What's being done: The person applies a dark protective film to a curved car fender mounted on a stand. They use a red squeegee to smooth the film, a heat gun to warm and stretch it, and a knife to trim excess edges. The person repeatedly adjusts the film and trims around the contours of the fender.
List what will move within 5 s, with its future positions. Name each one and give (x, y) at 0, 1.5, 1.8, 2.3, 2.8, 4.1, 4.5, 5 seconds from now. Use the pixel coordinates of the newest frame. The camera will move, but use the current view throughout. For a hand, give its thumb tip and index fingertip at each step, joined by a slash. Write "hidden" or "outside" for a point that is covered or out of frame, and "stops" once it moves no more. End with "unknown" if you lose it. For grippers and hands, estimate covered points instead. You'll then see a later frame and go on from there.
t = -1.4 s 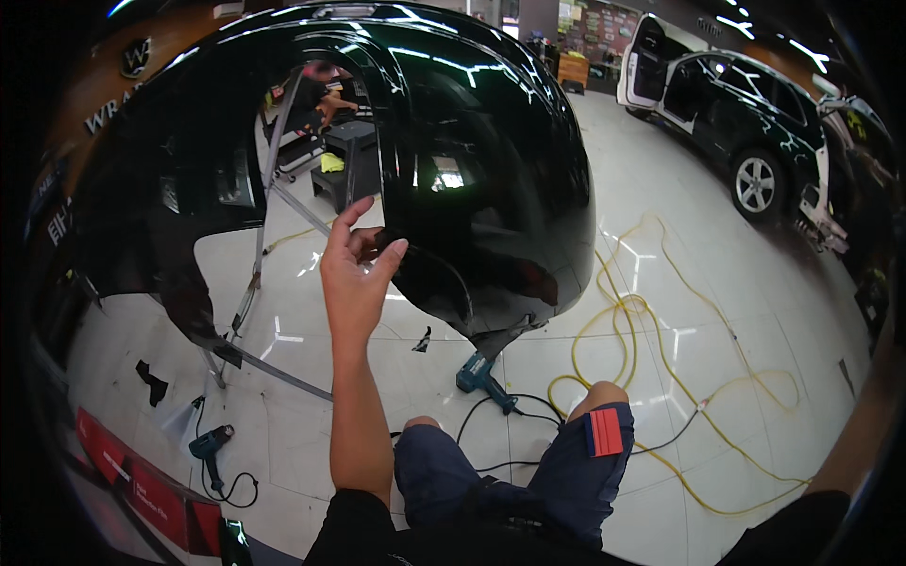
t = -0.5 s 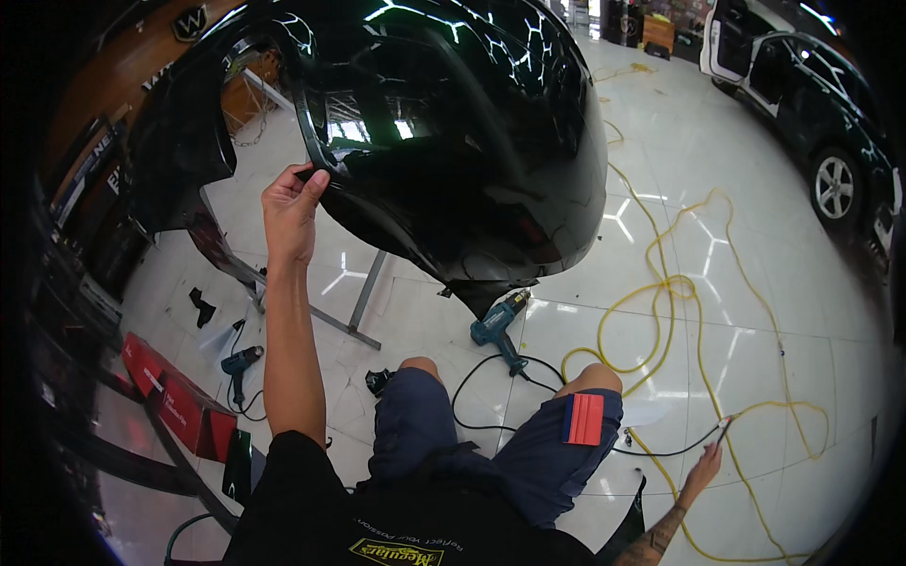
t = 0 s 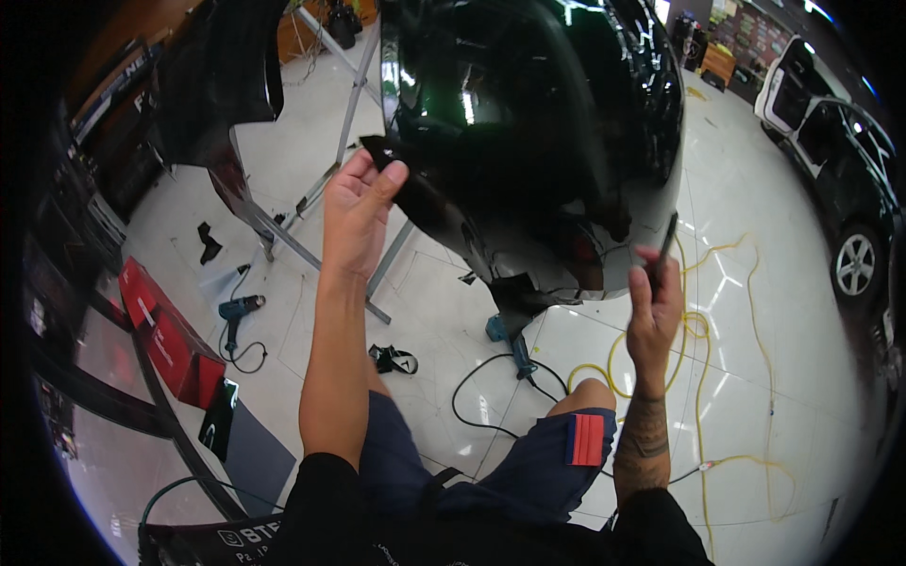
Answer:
red squeegee with blue felt edge: (585, 440) (563, 416) (516, 244) (461, 160) (443, 167) (483, 200) (506, 239) (455, 201)
dark glossy wrap film sheet: (439, 205) (449, 223) (451, 216) (463, 212) (466, 220) (468, 215) (464, 222) (456, 227)
left hand: (404, 165)/(404, 146) (432, 194)/(429, 178) (433, 189)/(436, 180) (445, 186)/(456, 185) (446, 199)/(458, 180) (451, 204)/(462, 178) (442, 198)/(454, 178) (432, 196)/(441, 176)
right hand: (642, 273)/(645, 256) (544, 431)/(573, 408) (517, 266)/(530, 241) (492, 182)/(502, 158) (475, 180)/(485, 166) (507, 229)/(514, 221) (517, 254)/(526, 243) (481, 220)/(488, 209)

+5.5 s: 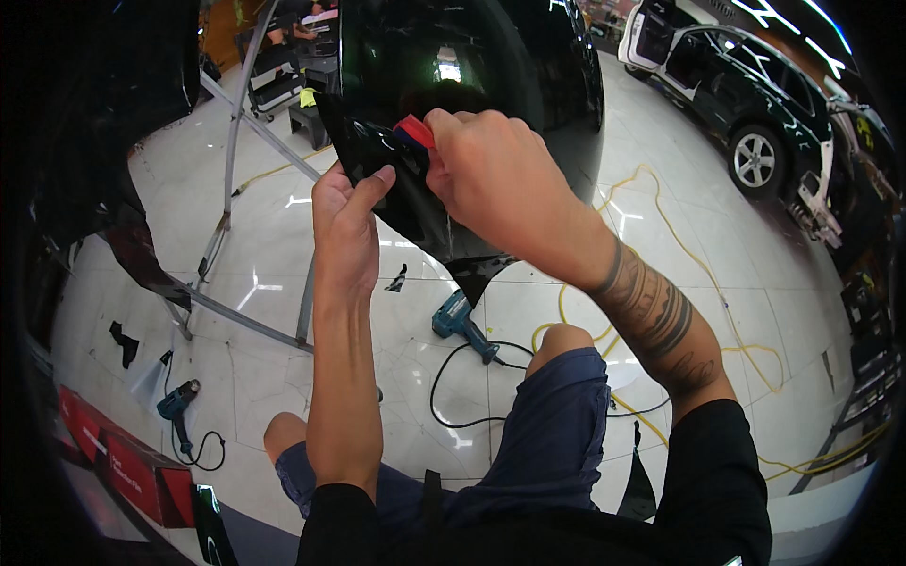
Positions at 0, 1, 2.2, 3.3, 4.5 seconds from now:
red squeegee with blue felt edge: (416, 134) (517, 140) (421, 105) (391, 115) (411, 137)
left hand: (388, 169)/(388, 143) (377, 155)/(368, 143) (382, 155)/(384, 136) (373, 166)/(376, 143) (364, 171)/(363, 154)
right hand: (440, 169)/(446, 150) (487, 112)/(506, 45) (429, 116)/(455, 93) (419, 153)/(416, 123) (435, 157)/(433, 128)

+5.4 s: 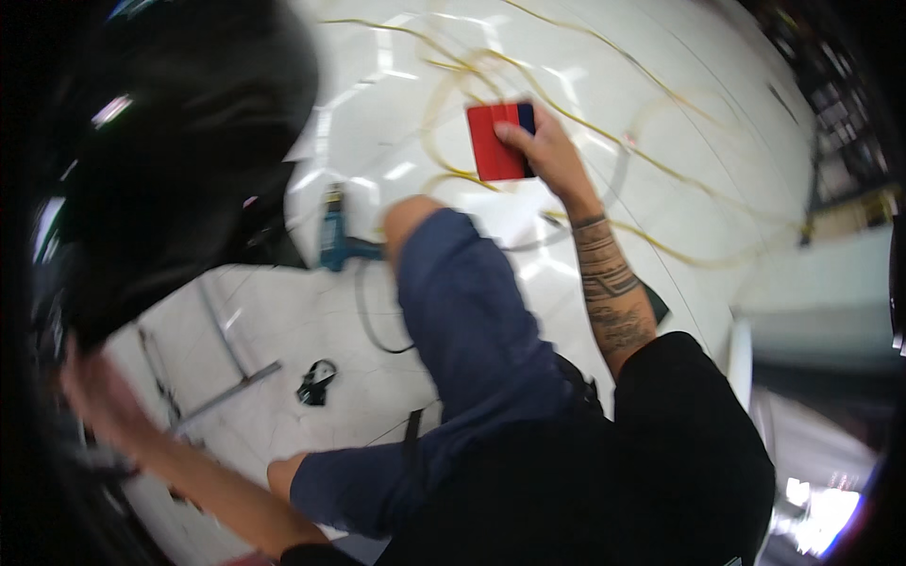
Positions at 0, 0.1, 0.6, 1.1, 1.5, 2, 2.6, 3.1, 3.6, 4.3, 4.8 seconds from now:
red squeegee with blue felt edge: (501, 140) (596, 252) (624, 313) (630, 304) (635, 298) (616, 281) (626, 279) (617, 276) (203, 214) (152, 222) (167, 211)
dark glossy wrap film sheet: (156, 255) (171, 246) (172, 258) (172, 258) (172, 258) (172, 258) (180, 193) (162, 216) (168, 214) (171, 216) (186, 212)
left hand: (73, 366)/(72, 335) (73, 356)/(71, 331) (225, 369)/(220, 347) (299, 390)/(285, 360) (350, 384)/(334, 379) (295, 382)/(274, 367) (119, 286)/(108, 267) (125, 253)/(121, 234) (118, 282)/(113, 268) (123, 281)/(111, 260) (166, 260)/(163, 250)
right hand: (501, 143)/(503, 131) (593, 241)/(598, 235) (636, 314)/(669, 339) (640, 306)/(670, 316) (631, 297)/(654, 293) (629, 295)/(646, 287) (610, 272)/(623, 257) (625, 268)/(640, 262) (204, 222)/(205, 189) (141, 231)/(145, 206) (165, 222)/(169, 197)

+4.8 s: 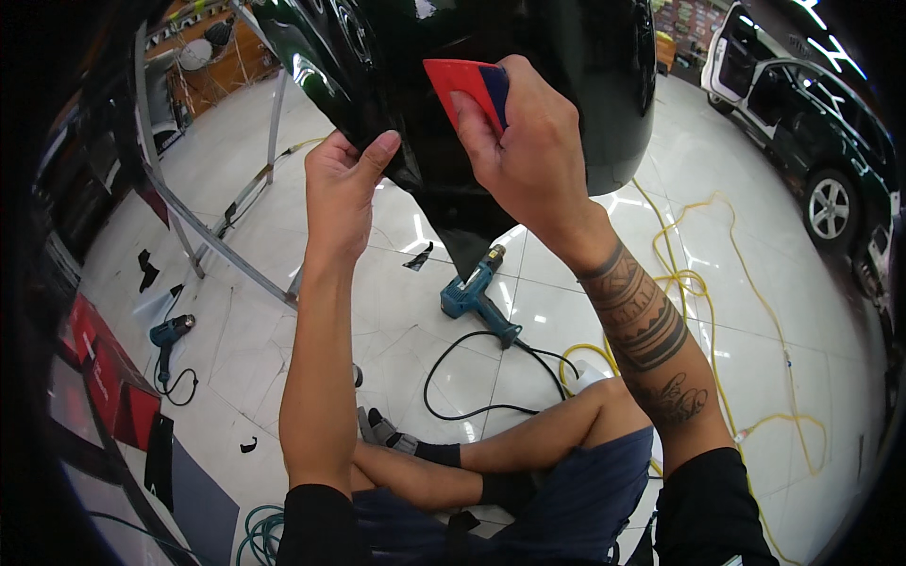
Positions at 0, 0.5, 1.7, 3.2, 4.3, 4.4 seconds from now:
red squeegee with blue felt edge: (469, 93) (455, 69) (407, 63) (445, 134) (498, 191) (492, 194)
dark glossy wrap film sheet: (418, 141) (397, 120) (396, 129) (406, 124) (426, 144) (429, 147)
left hand: (393, 129)/(394, 125) (351, 90)/(354, 79) (359, 83)/(369, 68) (383, 146)/(381, 96) (419, 183)/(416, 134) (421, 185)/(418, 136)
right hand: (455, 97)/(486, 88) (455, 72)/(485, 61) (408, 58)/(442, 52) (443, 122)/(465, 112) (519, 200)/(525, 184) (515, 205)/(519, 191)

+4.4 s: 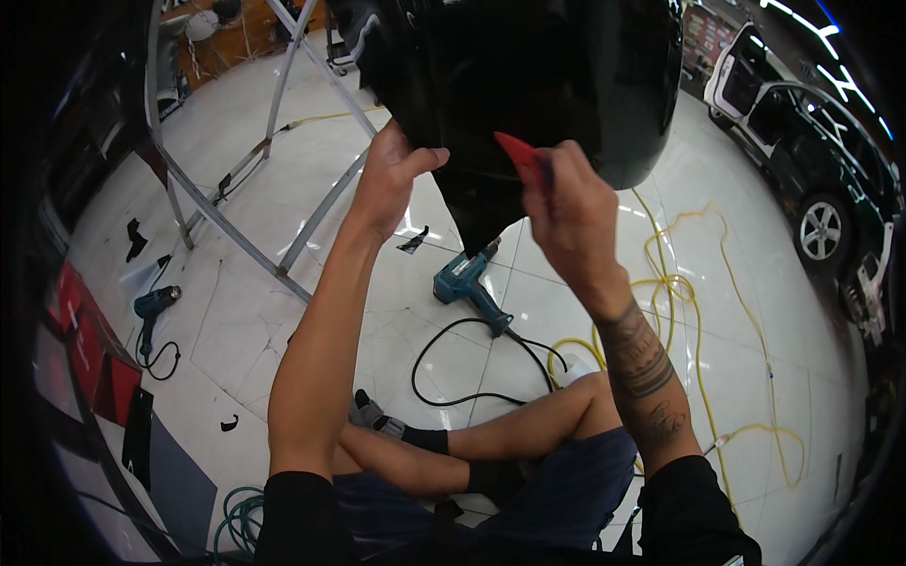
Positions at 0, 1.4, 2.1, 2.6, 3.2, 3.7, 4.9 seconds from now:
red squeegee with blue felt edge: (524, 160) (608, 431) stops
slim metal utility knife: hidden hidden (605, 557) (535, 10) outside outside hidden
dark glossy wrap film sheet: (446, 120) (403, 37) (402, 23) (402, 29) (412, 33) (418, 36) (492, 104)
left hand: (438, 153)/(437, 107) outside outside outside outside outside (207, 237)/(192, 185)

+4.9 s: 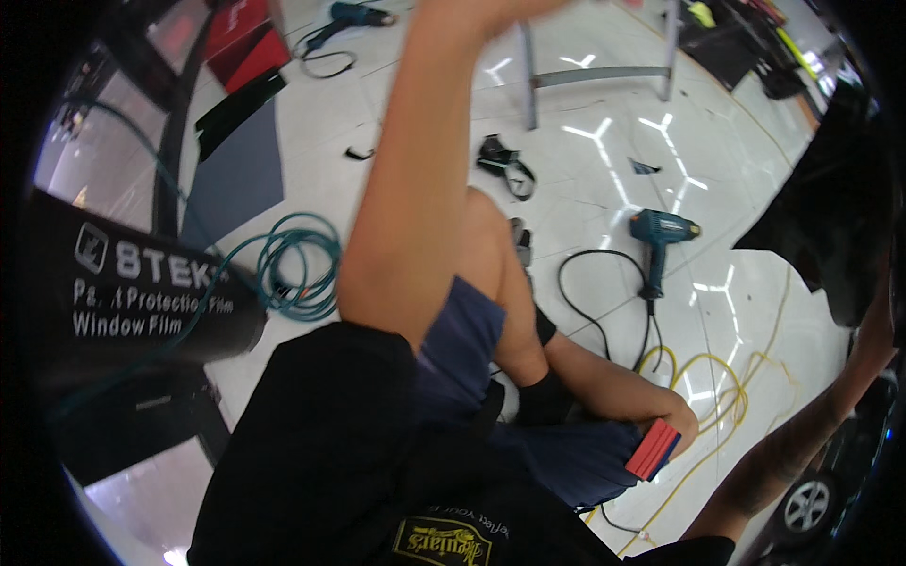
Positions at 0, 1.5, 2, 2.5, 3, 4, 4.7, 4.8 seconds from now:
slim metal utility knife: hidden (771, 325) (763, 349) (745, 357) (741, 343) (723, 339) (680, 326) (686, 318)
small syringe with orange cap: hidden outside (221, 558) hidden hidden hidden hidden hidden
left hand: (664, 16)/outside (244, 549)/outside (228, 533)/(227, 529) unknown
right hand: (892, 232)/(869, 271) (770, 345)/(755, 344) (756, 380)/(752, 358) (739, 377)/(732, 361) (737, 367)/(730, 352) (731, 361)/(732, 351) (678, 337)/(681, 342) (683, 329)/(687, 334)

